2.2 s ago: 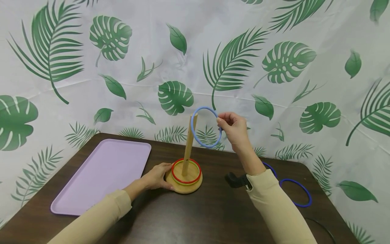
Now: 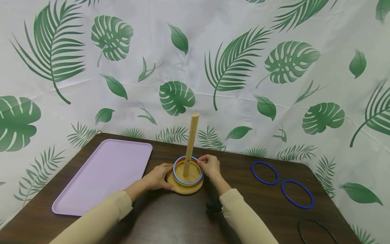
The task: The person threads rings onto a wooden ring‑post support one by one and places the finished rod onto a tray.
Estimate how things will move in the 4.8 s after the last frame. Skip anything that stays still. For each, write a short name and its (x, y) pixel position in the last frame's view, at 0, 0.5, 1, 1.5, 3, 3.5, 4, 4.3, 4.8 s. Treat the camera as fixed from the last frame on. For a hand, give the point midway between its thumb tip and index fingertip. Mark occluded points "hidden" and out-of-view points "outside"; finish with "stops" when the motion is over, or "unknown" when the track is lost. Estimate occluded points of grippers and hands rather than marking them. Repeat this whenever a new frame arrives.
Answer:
right hand: (201, 161) (200, 161) (200, 162) (205, 160) (276, 165) (280, 168) stops

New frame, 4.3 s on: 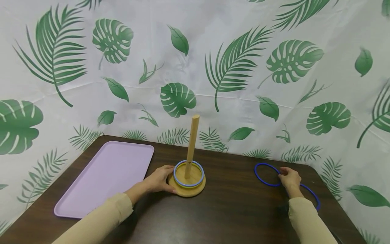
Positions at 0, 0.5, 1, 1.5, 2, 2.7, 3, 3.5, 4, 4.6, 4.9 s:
dark blue ring: (269, 175) (269, 175) (267, 175) (268, 177) (264, 167) (251, 144) (247, 138) (238, 129) (219, 124) (202, 128) (199, 132)
right hand: (282, 172) (282, 172) (282, 173) (282, 173) (278, 164) (261, 142) (255, 135) (245, 124) (228, 119) (214, 121) (210, 126)

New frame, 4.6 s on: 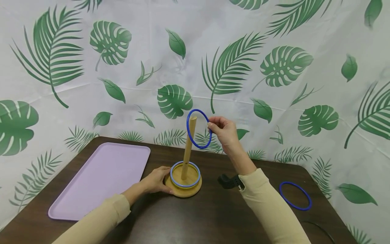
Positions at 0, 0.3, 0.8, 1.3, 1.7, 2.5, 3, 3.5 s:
dark blue ring: (199, 129) (196, 133) (194, 154) (189, 168) (187, 171) stops
right hand: (210, 122) (207, 127) (205, 147) (201, 160) (198, 161) (198, 163) stops

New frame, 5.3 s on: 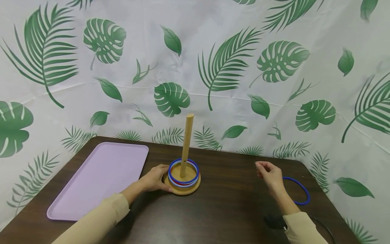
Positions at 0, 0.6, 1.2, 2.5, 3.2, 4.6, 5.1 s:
black ring: (313, 232) (313, 232) (313, 232) (305, 228) (303, 226) (269, 184) (251, 161)
right hand: (258, 163) (289, 184) (311, 203) (315, 216) (315, 216) (281, 175) (262, 153)

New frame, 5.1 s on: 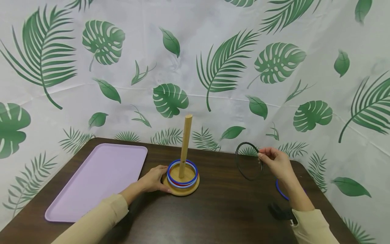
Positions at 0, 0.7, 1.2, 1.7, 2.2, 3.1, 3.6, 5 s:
black ring: (249, 161) (226, 140) (212, 132) (196, 130) (190, 132) (185, 164) (183, 171) (182, 172)
right hand: (260, 153) (237, 132) (224, 124) (209, 121) (204, 123) (197, 154) (195, 159) (194, 162)

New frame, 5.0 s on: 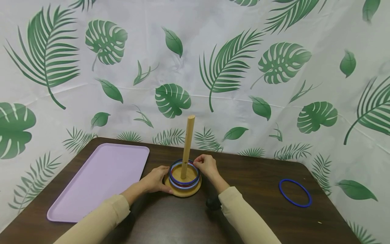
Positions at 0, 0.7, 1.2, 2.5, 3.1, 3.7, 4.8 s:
right hand: (196, 163) (202, 161) (225, 160) (286, 174) (305, 182) (313, 189) (313, 194)

